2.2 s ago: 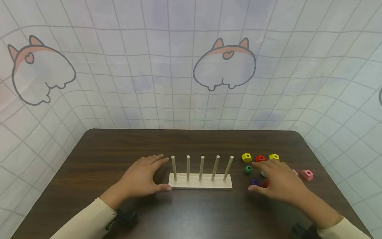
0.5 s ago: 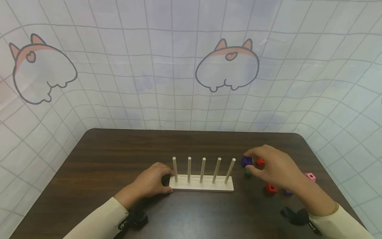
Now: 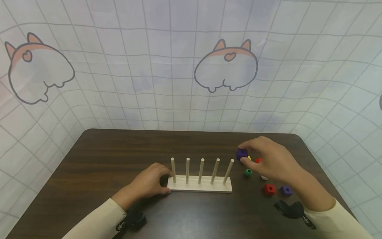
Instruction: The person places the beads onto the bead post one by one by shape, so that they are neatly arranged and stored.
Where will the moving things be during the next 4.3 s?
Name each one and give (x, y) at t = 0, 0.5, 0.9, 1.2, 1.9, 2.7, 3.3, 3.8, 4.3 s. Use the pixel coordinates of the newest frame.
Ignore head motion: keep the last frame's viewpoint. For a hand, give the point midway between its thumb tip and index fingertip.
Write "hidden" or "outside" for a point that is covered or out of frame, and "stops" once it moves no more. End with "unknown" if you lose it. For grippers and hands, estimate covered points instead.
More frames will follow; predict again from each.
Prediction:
purple square bead: (242, 154) (233, 153) (222, 154) (216, 155) (200, 156) (185, 156) (174, 157) stops
right hand: (238, 154) (229, 153) (220, 153) (214, 155) (199, 155) (183, 156) (174, 156) stops

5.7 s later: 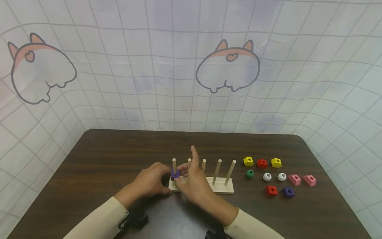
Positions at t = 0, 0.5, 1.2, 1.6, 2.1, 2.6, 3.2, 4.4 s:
red square bead: (272, 191) (272, 191) (272, 191) (272, 191) (272, 191) (272, 191) (272, 191) (261, 184)
right hand: (184, 161) (183, 166) (185, 175) (194, 190) (217, 195) (237, 191) (259, 186) (257, 183)

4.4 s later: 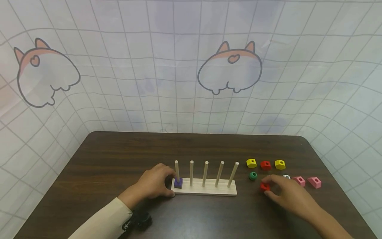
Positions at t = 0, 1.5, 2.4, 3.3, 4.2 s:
red square bead: (265, 187) (251, 165) (239, 160) (224, 160) (210, 160)
right hand: (260, 185) (248, 163) (236, 159) (222, 160) (208, 159)

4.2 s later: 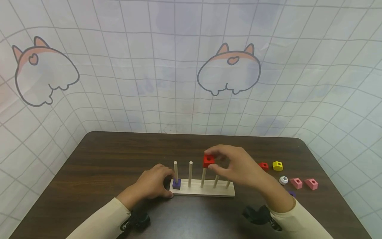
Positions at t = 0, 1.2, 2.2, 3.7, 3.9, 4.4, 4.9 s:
red square bead: (209, 161) (189, 161) (175, 160) (176, 174) (177, 178) (177, 181) (177, 181)
right hand: (207, 160) (188, 159) (175, 158) (184, 159) (185, 163) (184, 170) (193, 190)

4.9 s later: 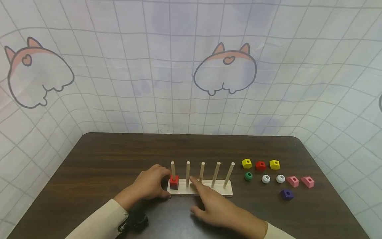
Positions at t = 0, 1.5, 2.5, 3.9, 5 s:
purple square bead: (287, 195) hidden (284, 194) (252, 170) (239, 159)
right hand: (190, 190) (273, 187) (282, 193) (251, 171) (238, 160)

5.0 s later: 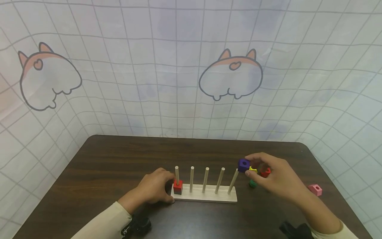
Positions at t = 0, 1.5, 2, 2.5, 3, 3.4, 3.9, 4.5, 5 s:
purple square bead: (244, 165) (217, 163) (208, 164) (197, 164) (187, 163) (180, 163) (176, 165) (175, 166) (177, 171)
right hand: (243, 165) (218, 164) (209, 164) (199, 163) (190, 162) (182, 162) (179, 164) stops

